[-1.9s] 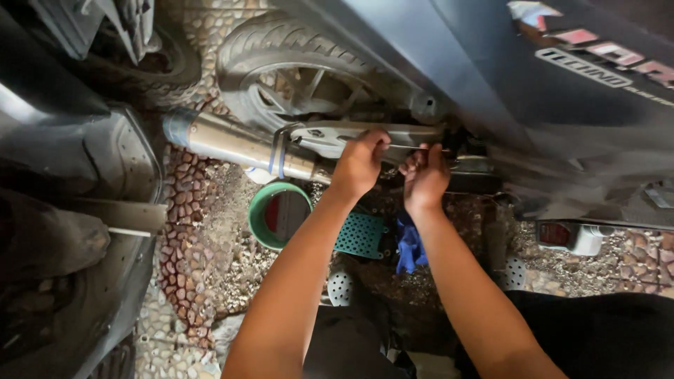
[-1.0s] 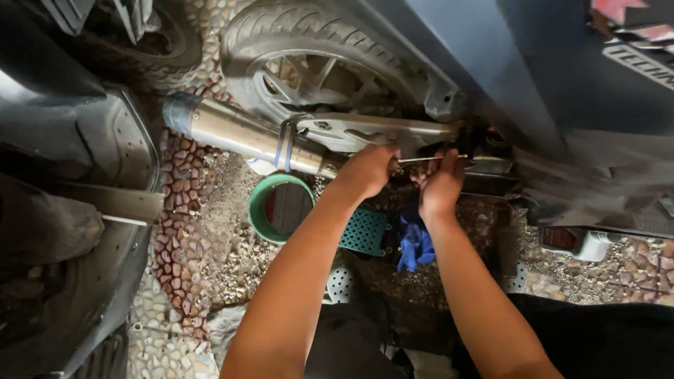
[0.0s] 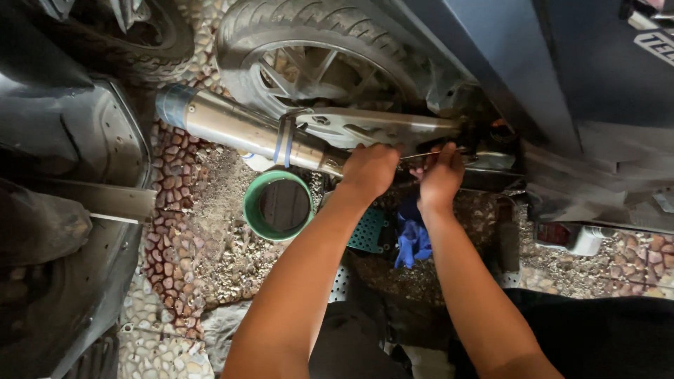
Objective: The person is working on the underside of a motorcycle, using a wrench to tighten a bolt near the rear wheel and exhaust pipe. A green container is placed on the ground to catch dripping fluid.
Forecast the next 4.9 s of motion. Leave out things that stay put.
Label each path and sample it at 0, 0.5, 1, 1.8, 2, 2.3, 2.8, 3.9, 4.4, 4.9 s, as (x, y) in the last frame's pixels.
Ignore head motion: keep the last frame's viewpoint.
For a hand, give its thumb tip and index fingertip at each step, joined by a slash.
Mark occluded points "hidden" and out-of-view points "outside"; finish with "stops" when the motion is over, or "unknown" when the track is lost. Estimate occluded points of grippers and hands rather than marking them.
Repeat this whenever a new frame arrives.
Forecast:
silver metal wrench: (427, 155) (430, 157) (422, 143) (426, 139) (428, 139) (425, 152) (432, 137) (405, 160) (424, 196) (459, 190)
left hand: (388, 161)/(396, 154) (394, 168)/(393, 170) (378, 146)/(388, 131) (385, 139)/(397, 124) (387, 140)/(397, 128) (386, 162)/(394, 153) (402, 133)/(406, 126) (386, 159)/(391, 157) (428, 174)/(428, 159) (431, 224)/(430, 215)
right hand: (451, 142)/(434, 151) (430, 153)/(421, 155) (436, 141)/(415, 141) (441, 137)/(424, 141) (442, 139)/(424, 140) (437, 147)/(423, 151) (449, 138)/(435, 141) (435, 169)/(431, 168) (423, 211)/(413, 201) (446, 209)/(438, 199)

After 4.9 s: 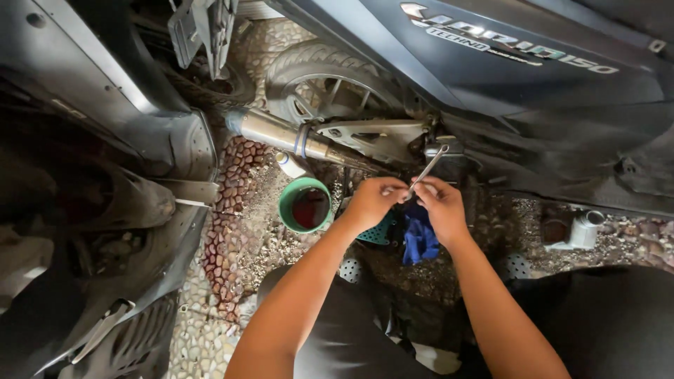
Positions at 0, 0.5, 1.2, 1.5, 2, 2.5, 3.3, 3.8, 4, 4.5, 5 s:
silver metal wrench: (427, 171) (413, 177) (411, 146) (416, 145) (414, 151) (418, 160) (410, 143) (410, 145) (413, 152) (419, 159) (419, 157)
left hand: (405, 196)/(407, 192) (386, 179)/(387, 175) (379, 146)/(386, 141) (390, 148)/(393, 145) (393, 157)/(397, 151) (396, 166)/(403, 164) (381, 140)/(390, 131) (381, 141)/(385, 134) (385, 159)/(390, 150) (396, 167)/(403, 167) (395, 167)/(400, 168)
right hand: (418, 186)/(414, 181) (416, 175)/(409, 170) (428, 149)/(425, 148) (429, 147)/(424, 147) (425, 150)/(398, 144) (410, 161)/(409, 160) (426, 149)/(422, 148) (427, 150)/(417, 148) (425, 154)/(409, 153) (415, 161)/(413, 160) (417, 158)/(413, 161)

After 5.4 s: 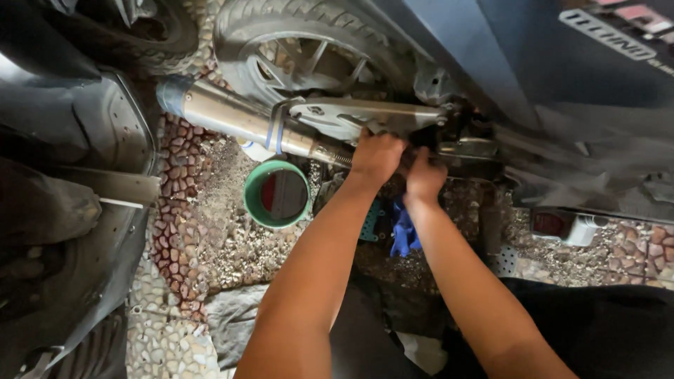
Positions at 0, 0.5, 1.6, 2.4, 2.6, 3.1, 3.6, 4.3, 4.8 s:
silver metal wrench: (423, 153) (417, 134) (418, 132) (422, 132) (422, 130) (426, 132) (428, 135) (430, 144) (426, 153)
left hand: (396, 148)/(397, 152) (375, 138)/(389, 122) (381, 139)/(401, 119) (386, 133)/(398, 120) (393, 125)/(399, 116) (392, 130)/(402, 117) (394, 134)/(404, 119) (398, 146)/(398, 145) (394, 164)/(405, 163)
right hand: (422, 146)/(411, 150) (430, 133)/(423, 136) (434, 136)/(426, 131) (440, 133)/(426, 132) (440, 131)/(426, 130) (446, 136)/(430, 134) (446, 137)/(431, 133) (451, 142)/(424, 142) (431, 157)/(422, 154)

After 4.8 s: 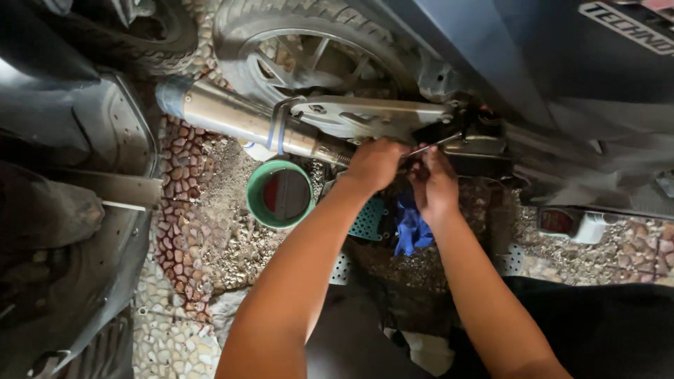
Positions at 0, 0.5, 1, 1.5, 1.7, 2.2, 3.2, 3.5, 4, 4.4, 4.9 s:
silver metal wrench: (430, 146) (434, 150) (431, 150) (423, 136) (425, 139) (427, 150) (423, 116) (427, 114) (431, 120) (421, 137) (428, 150)
left hand: (396, 158)/(408, 157) (404, 165)/(404, 169) (399, 163)/(409, 159) (392, 141)/(405, 130) (393, 146)/(397, 144) (402, 156)/(409, 149) (394, 121)/(416, 101) (406, 111)/(423, 95) (420, 104)/(429, 95) (393, 141)/(402, 134) (399, 160)/(410, 154)
right hand: (434, 150)/(425, 147) (429, 152)/(423, 157) (425, 152)/(416, 153) (437, 127)/(419, 129) (439, 133)/(418, 134) (420, 147)/(410, 145) (443, 129)/(430, 122) (447, 136)/(428, 134) (443, 142)/(430, 158) (448, 139)/(436, 157) (451, 146)/(440, 153)

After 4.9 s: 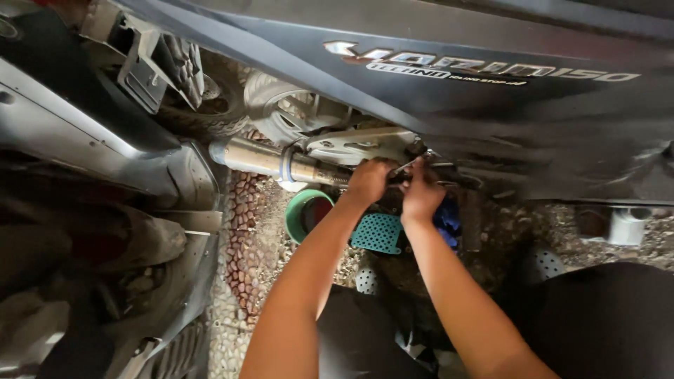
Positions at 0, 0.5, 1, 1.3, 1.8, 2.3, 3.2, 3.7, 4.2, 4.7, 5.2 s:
silver metal wrench: (405, 165) (404, 150) (402, 139) (402, 139) (401, 150) (407, 163) (402, 156) (403, 149) (409, 145) (410, 145) (412, 151)
left hand: (384, 177)/(395, 170) (362, 166)/(382, 145) (371, 143)/(389, 125) (370, 135)/(384, 123) (367, 160)/(378, 147) (385, 176)/(390, 173) (377, 165)/(395, 153) (388, 156)/(400, 142) (391, 151)/(405, 138) (399, 139)/(403, 129) (394, 148)/(401, 142)
right hand: (419, 160)/(413, 167) (431, 157)/(419, 153) (427, 155)/(417, 158) (429, 153)/(424, 167) (430, 154)/(451, 154) (427, 159)/(440, 156) (423, 160)/(422, 164) (423, 161)/(427, 163) (426, 160)/(431, 163) stops

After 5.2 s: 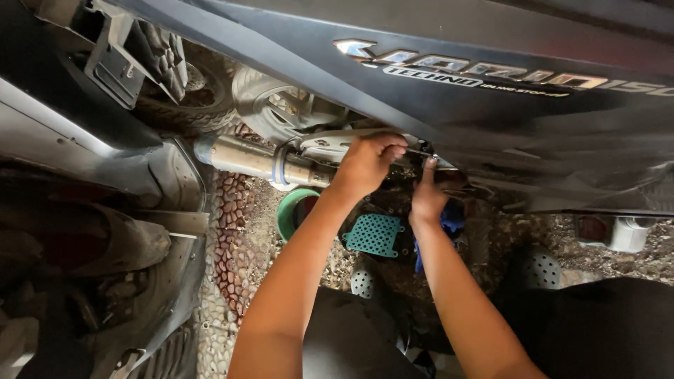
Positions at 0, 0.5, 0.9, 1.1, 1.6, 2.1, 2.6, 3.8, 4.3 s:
silver metal wrench: (413, 151) (404, 153) (406, 152) (404, 151) (406, 148) (404, 147) (406, 147) (410, 162) (410, 164)
left hand: (395, 148)/(402, 143) (374, 157)/(384, 149) (377, 158)/(388, 148) (375, 160)/(386, 149) (378, 159)/(388, 143) (371, 157)/(386, 142) (375, 154)/(386, 142) (392, 170)/(395, 168) (390, 170)/(400, 165)
right hand: (430, 160)/(436, 162) (427, 161)/(435, 165) (427, 161)/(438, 165) (427, 159)/(428, 166) (429, 158)/(436, 160) (429, 157)/(434, 161) (429, 158)/(425, 164) (429, 158)/(459, 166) (428, 160)/(426, 167)

